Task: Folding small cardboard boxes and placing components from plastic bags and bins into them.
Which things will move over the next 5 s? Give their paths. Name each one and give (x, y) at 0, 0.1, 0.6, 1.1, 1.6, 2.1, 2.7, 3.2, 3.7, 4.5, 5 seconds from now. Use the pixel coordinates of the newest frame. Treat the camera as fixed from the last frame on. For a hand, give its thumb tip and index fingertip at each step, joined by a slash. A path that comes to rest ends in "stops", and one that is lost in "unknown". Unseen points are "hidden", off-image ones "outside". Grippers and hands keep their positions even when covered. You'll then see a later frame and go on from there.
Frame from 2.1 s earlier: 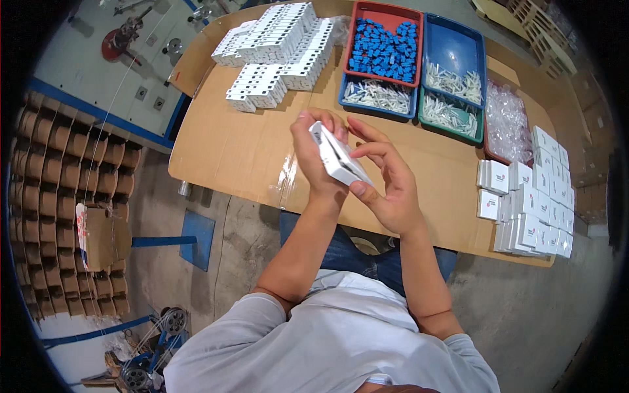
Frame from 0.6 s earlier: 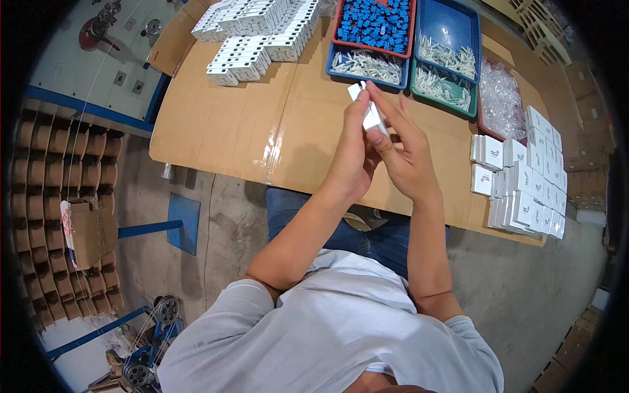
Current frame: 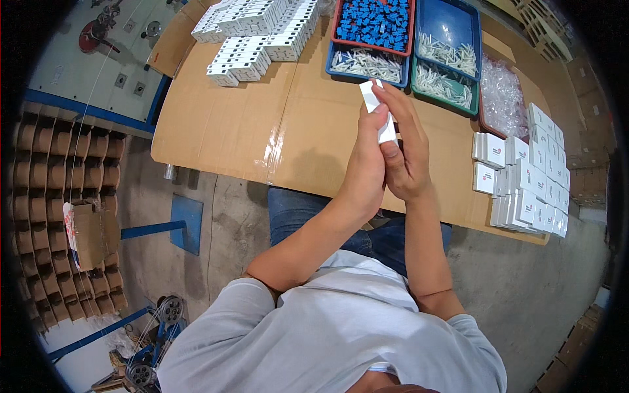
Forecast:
white plastic box base: (376, 113) (377, 114) (377, 118) (379, 124) (380, 129) (382, 131) (376, 140) (384, 139) (382, 134) (381, 135) (384, 124)
white box lid with logo: (386, 110) (387, 111) (392, 117) (394, 118) (393, 118) (397, 127) (383, 126) (390, 125) (392, 122) (391, 120) (395, 117)
left hand: (372, 105)/(394, 104) (372, 106)/(393, 105) (369, 112)/(394, 112) (363, 115)/(390, 110) (407, 162)/(348, 77) (369, 104)/(402, 116) (364, 114)/(404, 112) (358, 107)/(402, 111) (357, 103)/(399, 104) (357, 108)/(395, 107) (352, 102)/(391, 102)

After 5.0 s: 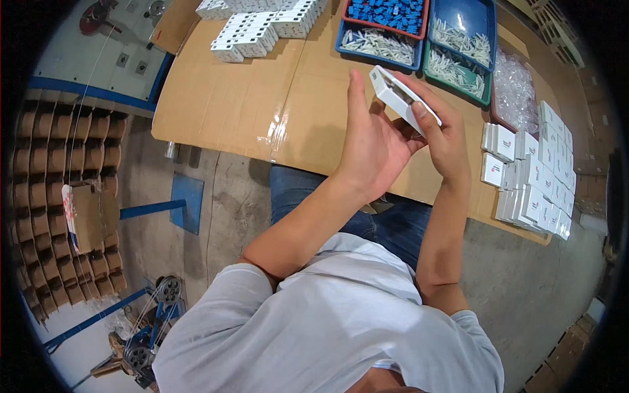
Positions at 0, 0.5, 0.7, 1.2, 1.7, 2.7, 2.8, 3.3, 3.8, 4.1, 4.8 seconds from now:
white plastic box base: (397, 102) (393, 102) (393, 101) (392, 101) (393, 102) (394, 100) (391, 96) (357, 98) (355, 110) (357, 112) (368, 114)
white box lid with logo: (409, 95) (401, 92) (403, 94) (406, 96) (405, 94) (408, 100) (404, 97) (368, 100) (367, 102) (368, 99) (374, 100)
left hand: (364, 77)/(406, 80) (390, 89)/(398, 82) (397, 93)/(391, 78) (406, 111)/(389, 82) (404, 108)/(388, 84) (422, 144)/(377, 65) (421, 145)/(374, 65) (338, 143)/(354, 71) (348, 123)/(353, 81) (356, 119)/(351, 80) (332, 79)/(365, 76)
right hand: (412, 103)/(401, 80) (430, 109)/(416, 75) (410, 127)/(406, 85) (407, 132)/(406, 84) (414, 112)/(402, 80) (402, 116)/(402, 72) (390, 117)/(397, 70) (347, 109)/(360, 72) (368, 105)/(363, 85) (371, 106)/(362, 86) (441, 227)/(417, 212)

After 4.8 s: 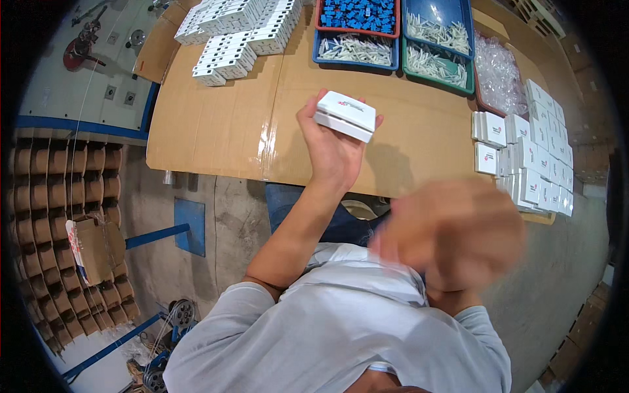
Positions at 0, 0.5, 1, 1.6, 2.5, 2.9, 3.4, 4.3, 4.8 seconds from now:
white plastic box base: (343, 125) (356, 121) (339, 122) (366, 126) (364, 123) (362, 124) (367, 120) (358, 117) (371, 115)
white box lid with logo: (347, 110) (359, 111) (342, 107) (377, 117) (373, 110) (371, 111) (373, 106) (359, 101) (387, 110)
left hand: (302, 97)/(335, 87) (323, 95)/(339, 93) (294, 99)/(329, 92) (326, 91)/(384, 99) (339, 99)/(378, 95) (337, 101)/(376, 97) (342, 97)/(381, 102) (317, 96)/(379, 96) (401, 139)/(358, 74)
right hand: (416, 236)/(391, 224) (295, 370)/(262, 344) (341, 329)/(321, 305) (376, 151)/(359, 99) (375, 124)/(362, 95) (372, 123)/(359, 95) (385, 114)/(364, 100) (416, 99)/(392, 86) (419, 95)/(401, 81)

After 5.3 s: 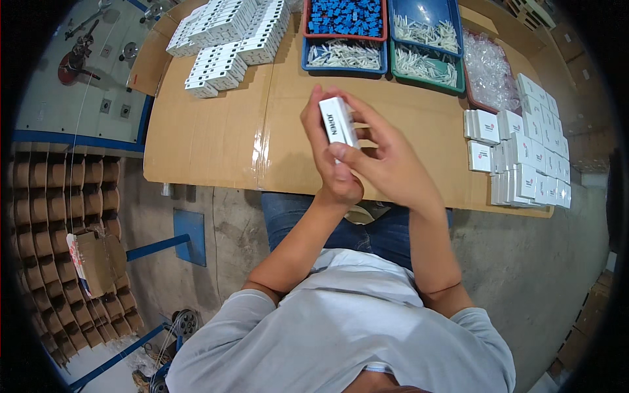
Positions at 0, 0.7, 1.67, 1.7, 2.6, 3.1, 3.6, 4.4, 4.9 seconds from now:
white plastic box base: (335, 126) (322, 132) (338, 117) (340, 116) (332, 124) (331, 118) (332, 115) (361, 148) (359, 149)
white box lid with logo: (348, 124) (332, 125) (349, 115) (352, 114) (348, 129) (344, 126) (342, 120) (369, 131) (369, 137)
left hand: (344, 158)/(323, 86) (302, 149)/(321, 100) (329, 138)/(322, 93) (330, 136)/(322, 90) (310, 151)/(331, 96) (316, 135)/(329, 101) (322, 127)/(332, 100) (324, 111)/(377, 115) (336, 120)/(374, 121)
right hand: (331, 154)/(345, 96) (324, 133)/(329, 102) (339, 128)/(342, 91) (342, 127)/(347, 85) (338, 164)/(330, 107) (340, 148)/(330, 106) (344, 138)/(334, 105) (363, 142)/(357, 104) (358, 145)/(347, 114)

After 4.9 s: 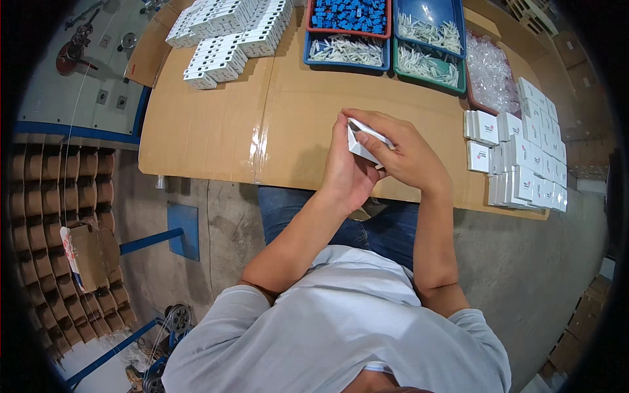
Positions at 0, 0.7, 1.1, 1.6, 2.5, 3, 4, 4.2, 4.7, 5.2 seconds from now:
white plastic box base: (362, 144) (365, 137) (358, 118) (360, 120) (351, 123) (357, 134) (346, 131) stops
white box lid with logo: (372, 133) (376, 129) (385, 132) (376, 123) (376, 121) (401, 134) stops
left hand: (340, 115)/(377, 117) (349, 113)/(376, 114) (367, 115)/(341, 92) (370, 120)/(353, 92) (351, 120)/(346, 90) (337, 118)/(347, 112) (356, 151)/(327, 119) (354, 150)/(326, 119) (349, 149)/(318, 120) (342, 159)/(314, 125)
right hand: (361, 140)/(351, 109) (370, 129)/(356, 106) (377, 137)/(366, 94) (371, 135)/(367, 100) (389, 117)/(384, 91) (407, 124)/(408, 112) (391, 149)/(406, 135) (390, 148)/(405, 134) (387, 147)/(400, 133) (459, 110)/(460, 102)

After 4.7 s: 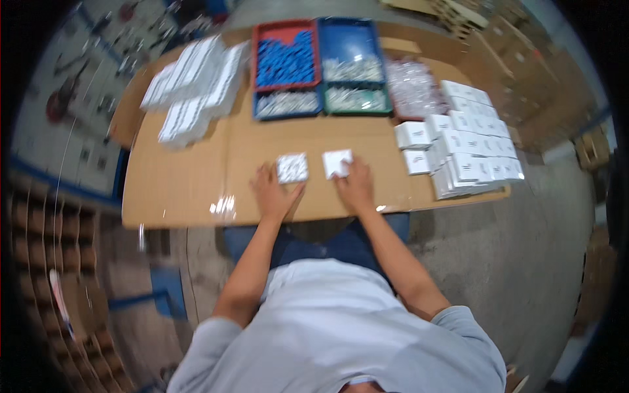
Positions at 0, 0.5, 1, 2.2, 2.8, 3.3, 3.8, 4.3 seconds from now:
small clear plastic bag: hidden hidden (416, 75) (395, 109) (355, 124) (341, 118) (349, 124) (347, 136)
left hand: (302, 185)/(274, 164) (298, 194)/(271, 169) (299, 199)/(272, 173) (376, 123)/(380, 118) (337, 118)/(349, 117) (325, 113)/(336, 112) (346, 133)/(347, 120) (345, 137)/(344, 130)
right hand: (335, 177)/(345, 162) (391, 128)/(391, 121) (415, 79)/(416, 73) (406, 105)/(410, 101) (373, 127)/(368, 125) (357, 135)/(355, 138) (349, 124)/(350, 123) (351, 132)/(350, 132)

